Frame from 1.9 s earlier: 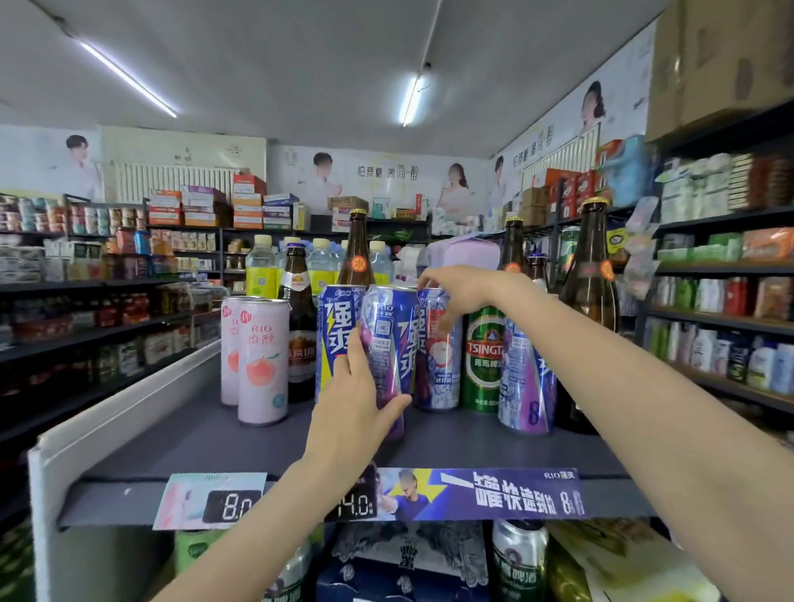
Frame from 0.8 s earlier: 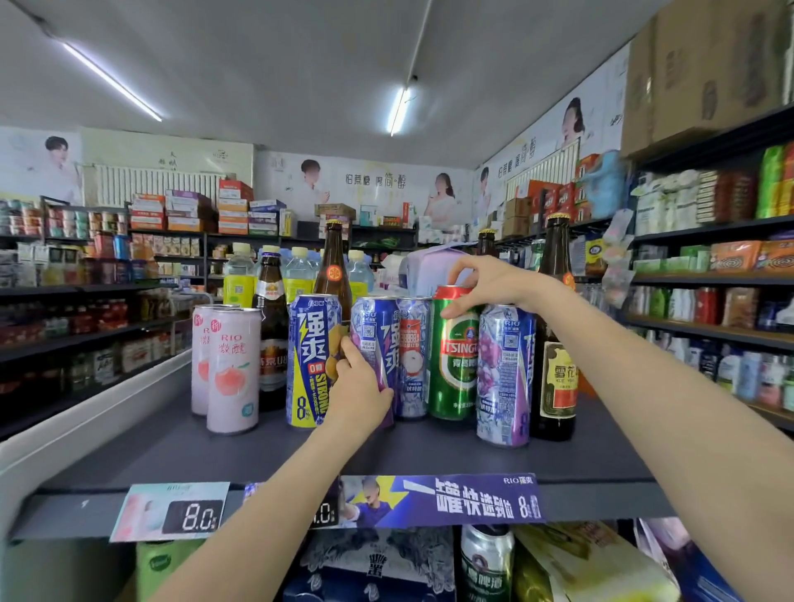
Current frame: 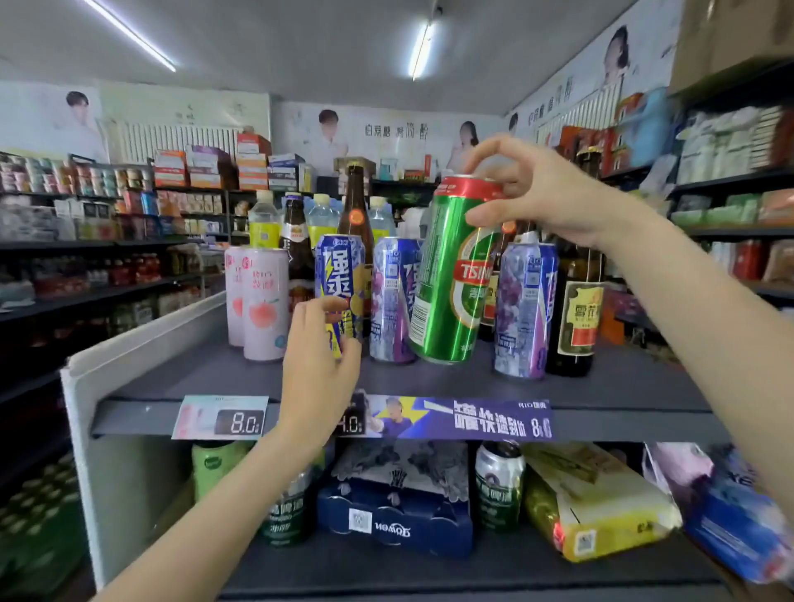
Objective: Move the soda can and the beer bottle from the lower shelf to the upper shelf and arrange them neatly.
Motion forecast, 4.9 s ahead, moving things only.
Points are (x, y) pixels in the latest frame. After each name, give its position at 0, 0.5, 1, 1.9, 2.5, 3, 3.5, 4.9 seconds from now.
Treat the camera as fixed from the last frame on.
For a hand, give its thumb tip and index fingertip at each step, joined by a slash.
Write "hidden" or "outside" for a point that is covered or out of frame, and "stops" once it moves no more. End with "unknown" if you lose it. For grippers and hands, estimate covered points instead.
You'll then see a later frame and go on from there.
green Tsingtao can with red top: (454, 271) (577, 573) outside outside outside outside hidden hidden
brown Snow beer bottle with yellow label: (577, 279) (577, 279) (577, 279) (577, 279) (577, 279) (577, 279) (569, 273) outside
left hand: (341, 332)/(344, 301) (396, 519)/(406, 490) outside outside (438, 517)/(454, 467) (536, 338)/(506, 274) (541, 354)/(496, 283) outside
right hand: (473, 223)/(464, 177) (576, 555)/(573, 485) outside outside (643, 496)/(662, 453) (573, 302)/(614, 265) (547, 323)/(580, 287) outside

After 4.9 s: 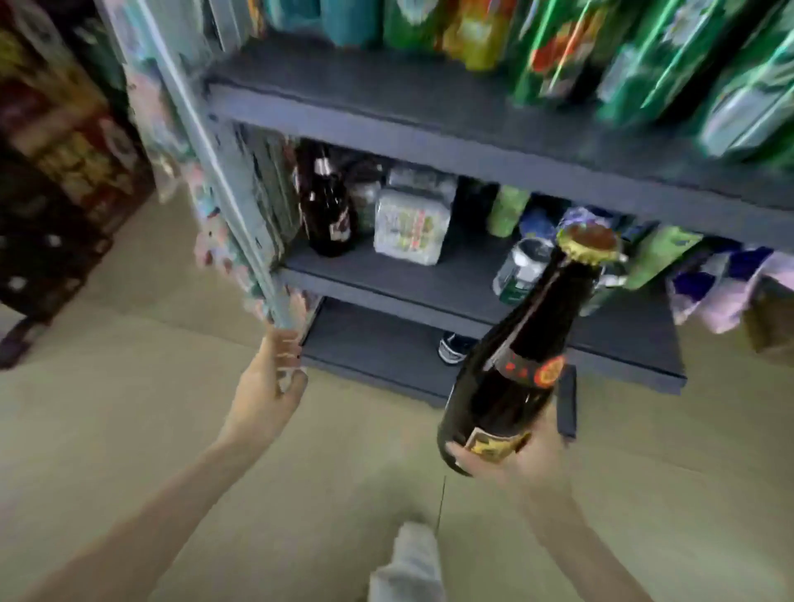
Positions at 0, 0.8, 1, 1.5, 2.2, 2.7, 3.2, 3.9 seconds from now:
brown Snow beer bottle with yellow label: (517, 362) (381, 315) (372, 301) (348, 274) (332, 305) stops
dark beer bottle with orange cap: (325, 201) (325, 201) (325, 201) (325, 201) (325, 201) (325, 201) (334, 212) (405, 354)
left hand: (298, 373)/(300, 338) (317, 363)/(309, 348) (322, 362)/(315, 347) (312, 354)/(310, 336) (298, 342)/(296, 322) (299, 305)/(300, 269) (292, 297)/(297, 260) (335, 375)/(345, 341)
right hand: (440, 463)/(491, 379) (366, 346)/(389, 312) (355, 324)/(385, 294) (330, 302)/(363, 280) (365, 350)/(379, 326) (309, 227)/(346, 173) (306, 240)/(344, 182) (389, 366)/(408, 339)

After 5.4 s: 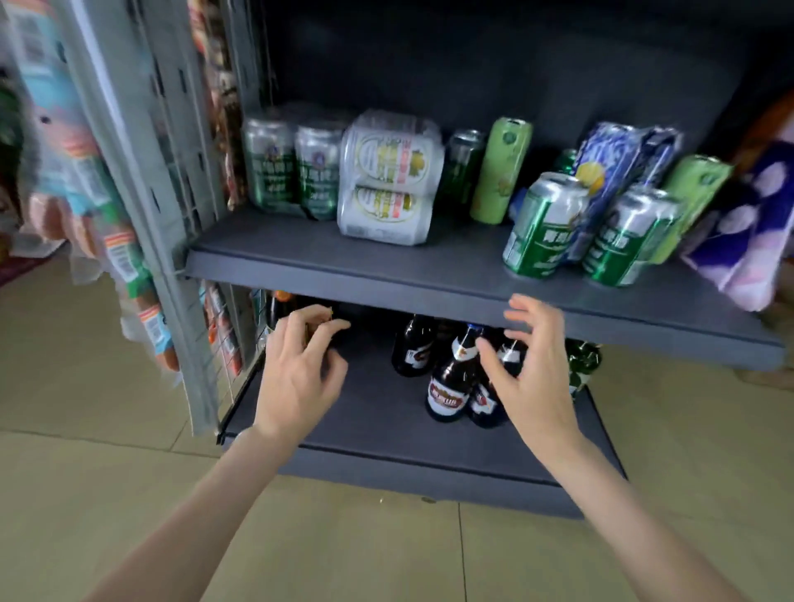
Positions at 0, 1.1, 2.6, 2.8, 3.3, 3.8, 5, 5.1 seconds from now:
blue and yellow lemon Strong can: (598, 180) (582, 197) (435, 193) (436, 194) (442, 39) hidden hidden hidden
slim blue RIO can: (517, 205) (517, 205) (520, 214) (529, 224) (611, 225) hidden hidden hidden
left hand: (328, 346)/(339, 322) (377, 259)/(378, 251) (459, 233)/(420, 175) (463, 234)/(426, 176) (560, 33)/(463, 80) unknown
right hand: (478, 337)/(508, 294) (570, 145)/(603, 89) (523, 222)/(544, 183) (512, 239)/(552, 186) (628, 166)/(603, 219) unknown

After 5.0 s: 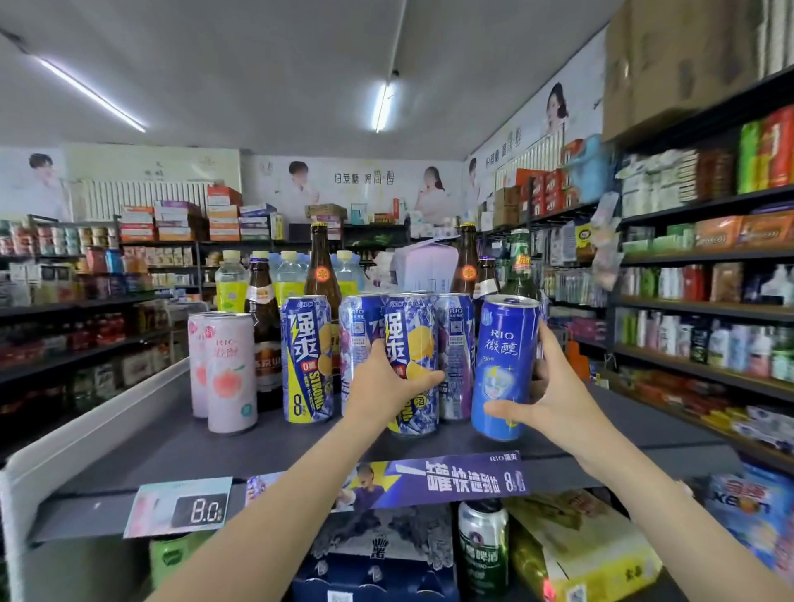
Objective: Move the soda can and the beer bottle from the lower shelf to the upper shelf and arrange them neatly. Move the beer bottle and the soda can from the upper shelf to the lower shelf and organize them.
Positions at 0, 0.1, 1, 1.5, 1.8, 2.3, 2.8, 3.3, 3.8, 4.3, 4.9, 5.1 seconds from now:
blue and yellow lemon Strong can: (411, 364) (411, 363) (390, 362) (390, 362) (390, 362) (390, 362) (390, 362) (390, 362) (390, 362) hidden hidden hidden
slim blue RIO can: (505, 367) (498, 369) (257, 385) (217, 382) (209, 385) (209, 385) (209, 385) (209, 385) (209, 385) hidden hidden hidden
dark Yanjing beer bottle with purple cap: (264, 335) (264, 335) (264, 335) (264, 335) (264, 335) (264, 335) (260, 328) (219, 161) (190, 537) outside outside outside
left hand: (443, 369)/(380, 332) (442, 371)/(387, 341) (161, 413)/(168, 371) (139, 380)/(133, 347) (199, 297)/(209, 276) (269, 282)/(259, 237) (270, 285)/(270, 263) (217, 93)/(202, 48) (238, 352)/(258, 283) outside outside outside
right hand: (480, 408)/(524, 312) (473, 408)/(516, 316) (218, 425)/(280, 321) (170, 419)/(228, 350) (243, 288)/(271, 261) (312, 253)/(315, 203) (309, 260)/(310, 218) (254, 221)/(275, 167) (222, 594)/(273, 404) outside outside outside

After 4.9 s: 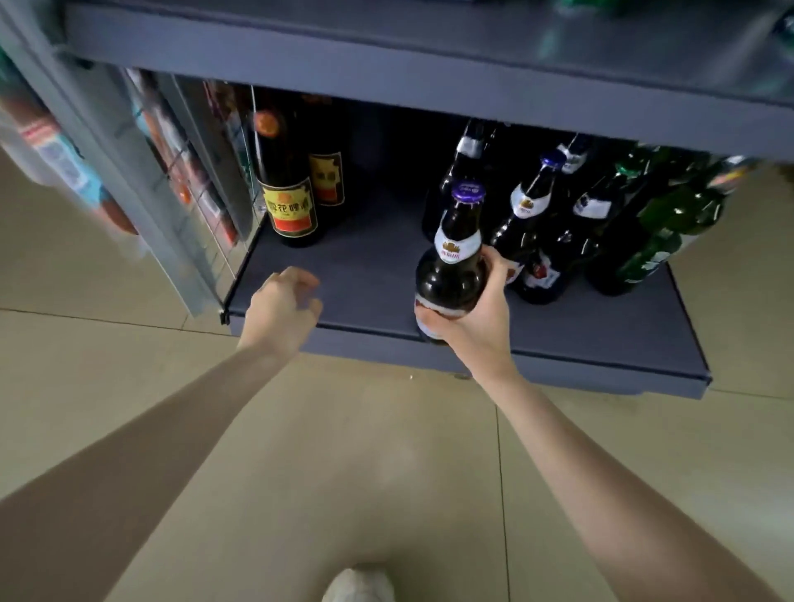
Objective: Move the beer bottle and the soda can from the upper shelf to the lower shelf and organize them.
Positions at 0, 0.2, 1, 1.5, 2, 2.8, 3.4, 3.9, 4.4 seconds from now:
dark Yanjing beer bottle with purple cap: (450, 267) (436, 239) (442, 235) stops
left hand: (307, 300)/(312, 280) (307, 300)/(315, 281) (319, 183)/(345, 113) (364, 86)/outside (319, 66)/(367, 12) outside outside outside outside
right hand: (417, 309)/(466, 247) (405, 273)/(454, 221) (613, 247)/(648, 177) outside outside outside outside outside outside

